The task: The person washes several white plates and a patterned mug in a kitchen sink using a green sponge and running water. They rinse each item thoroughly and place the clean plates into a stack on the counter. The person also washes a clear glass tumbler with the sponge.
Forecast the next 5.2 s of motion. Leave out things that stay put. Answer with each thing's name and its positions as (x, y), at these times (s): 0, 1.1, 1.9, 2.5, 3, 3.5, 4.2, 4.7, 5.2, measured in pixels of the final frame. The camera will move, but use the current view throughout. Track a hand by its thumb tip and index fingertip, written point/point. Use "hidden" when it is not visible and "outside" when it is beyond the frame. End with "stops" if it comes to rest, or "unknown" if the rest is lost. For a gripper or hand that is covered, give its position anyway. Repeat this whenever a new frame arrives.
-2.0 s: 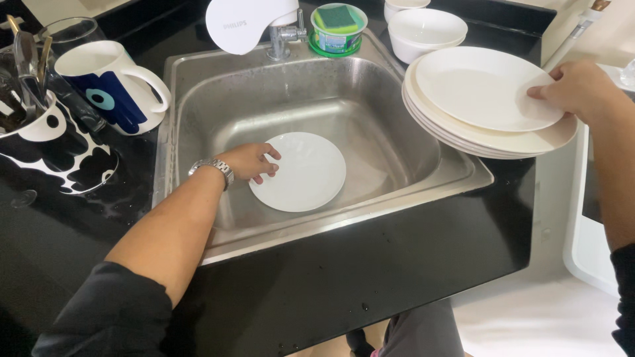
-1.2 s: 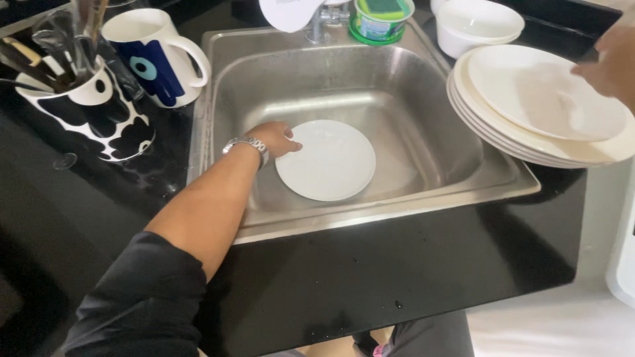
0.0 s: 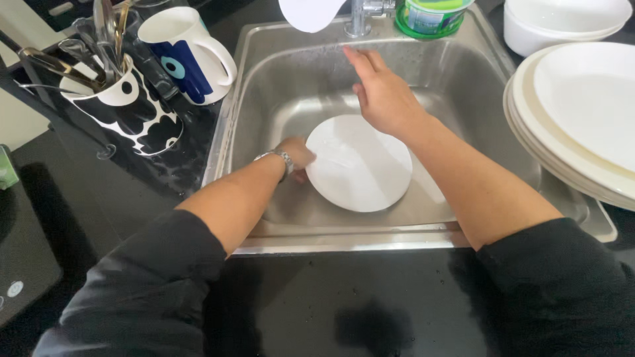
white plate: (358, 163) (361, 98) (343, 89) (359, 98) (344, 94) (361, 105) (333, 88) (351, 78) (351, 84)
left hand: (313, 163)/(313, 170) (302, 93)/(302, 91) (287, 87)/(286, 86) (299, 90)/(299, 89) (285, 89)/(284, 88) (299, 94)/(301, 95) (281, 90)/(277, 90) (300, 97)/(294, 95) (298, 91)/(297, 99)
right hand: (362, 92)/(348, 56) (327, 121)/(331, 86) (350, 103)/(363, 73) (328, 118)/(332, 84) (318, 125)/(325, 97) (318, 127)/(316, 98) (327, 118)/(333, 93) (399, 59)/(402, 48) (403, 65)/(408, 58)

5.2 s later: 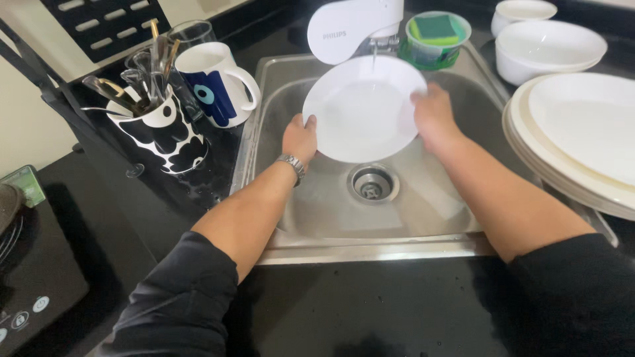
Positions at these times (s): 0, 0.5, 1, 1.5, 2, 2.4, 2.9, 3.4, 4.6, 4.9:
white plate: (364, 109) (372, 130) (379, 114) (371, 119) (370, 124) (372, 123) (368, 127) (365, 131) (374, 123) (372, 120)
left hand: (316, 116)/(314, 123) (327, 123)/(316, 113) (410, 133)/(401, 99) (411, 137)/(402, 101) (420, 144)/(417, 107) (416, 143)/(416, 107) (407, 137)/(393, 103) (416, 140)/(415, 103) (415, 148)/(419, 115) (400, 135)/(394, 101)
right hand: (412, 92)/(415, 86) (417, 139)/(426, 129) (425, 127)/(432, 119) (419, 131)/(424, 124) (418, 131)/(422, 122) (420, 131)/(425, 122) (417, 132)/(421, 123) (413, 136)/(415, 126) (425, 129)/(427, 122) (423, 131)/(428, 122)

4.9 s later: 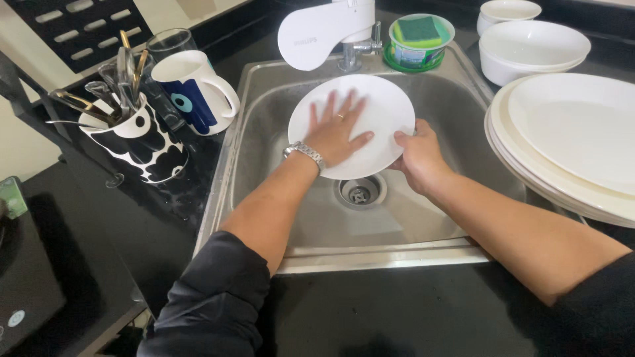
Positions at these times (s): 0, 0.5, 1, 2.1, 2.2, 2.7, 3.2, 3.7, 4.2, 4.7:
white plate: (351, 127) (353, 130) (374, 111) (353, 128) (350, 130) (357, 127) (355, 128) (366, 120) (371, 117) (355, 132)
left hand: (377, 141)/(371, 107) (397, 153)/(400, 115) (368, 141)/(356, 107) (383, 150)/(380, 115) (395, 155)/(401, 121) (402, 158)/(409, 122) (383, 146)/(375, 108) (413, 175)/(417, 131) (372, 131)/(364, 114) (335, 117)/(334, 109)
right hand: (400, 137)/(407, 127) (401, 138)/(407, 127) (417, 131)/(428, 120) (402, 134)/(407, 124) (401, 133)/(406, 124) (407, 132)/(412, 123) (403, 132)/(408, 122) (413, 128)/(417, 121) (411, 109)/(401, 110) (322, 116)/(307, 88)

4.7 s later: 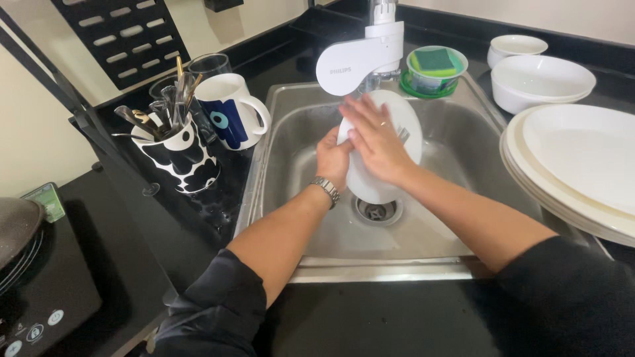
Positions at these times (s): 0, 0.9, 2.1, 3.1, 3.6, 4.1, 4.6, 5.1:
white plate: (380, 147) (377, 143) (380, 143) (378, 139) (378, 139) (373, 133) (388, 122) (399, 118)
left hand: (362, 132)/(360, 124) (364, 126)/(359, 121) (367, 133)/(363, 125) (361, 130)/(357, 123) (362, 129)/(356, 122) (339, 118)/(336, 114) (361, 135)/(339, 129) (380, 148)/(342, 127)
right hand: (352, 131)/(340, 104) (362, 132)/(359, 103) (354, 144)/(348, 114) (363, 138)/(359, 107) (366, 135)/(361, 106) (410, 100)/(417, 108) (413, 93)/(435, 96) (428, 100)/(452, 109)

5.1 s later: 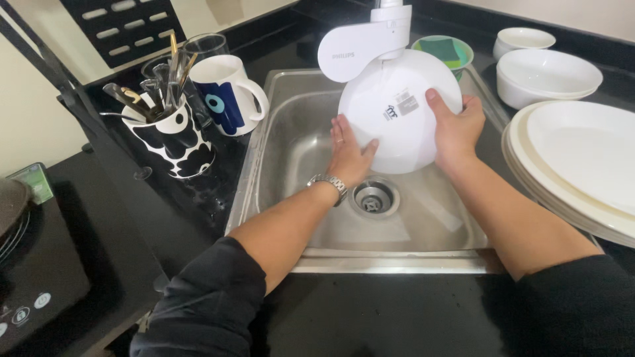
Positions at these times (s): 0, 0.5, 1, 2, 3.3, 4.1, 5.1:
white plate: (399, 111) (414, 120) (402, 122) (399, 126) (367, 134) (357, 136) (336, 120)
left hand: (378, 142)/(341, 118) (407, 104)/(386, 73) (387, 94)/(366, 67) (399, 99)/(381, 68) (325, 104)/(331, 116) (315, 111)/(324, 125) (295, 106)/(305, 115)
right hand: (430, 94)/(453, 104) (445, 105)/(467, 113) (430, 108)/(451, 119) (428, 104)/(449, 116) (401, 102)/(414, 109) (382, 104)/(393, 95) (344, 130)/(352, 102)

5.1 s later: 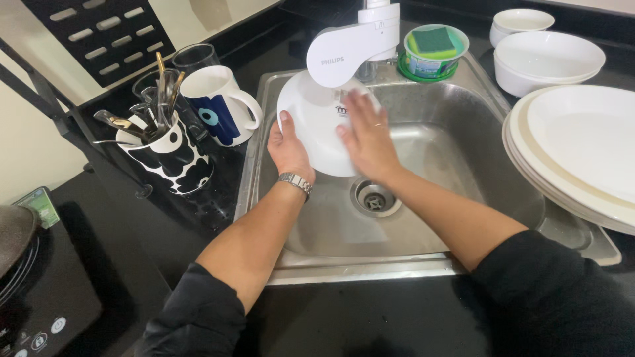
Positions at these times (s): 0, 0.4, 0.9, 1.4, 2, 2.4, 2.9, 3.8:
white plate: (330, 122) (341, 132) (355, 138) (349, 134) (339, 124) (371, 122) (366, 130) (374, 134)
left hand: (287, 112)/(298, 120) (298, 115)/(308, 125) (313, 117)/(322, 130) (304, 114)/(315, 127) (289, 113)/(301, 123) (319, 131)/(322, 139) (328, 133)/(319, 129) (325, 126)/(321, 123)
right hand: (339, 131)/(346, 102) (333, 144)/(330, 111) (345, 131)/(345, 100) (379, 100)/(386, 92) (375, 97)/(391, 103) (381, 106)/(399, 98) (364, 165)/(354, 158) (344, 175)/(336, 148)

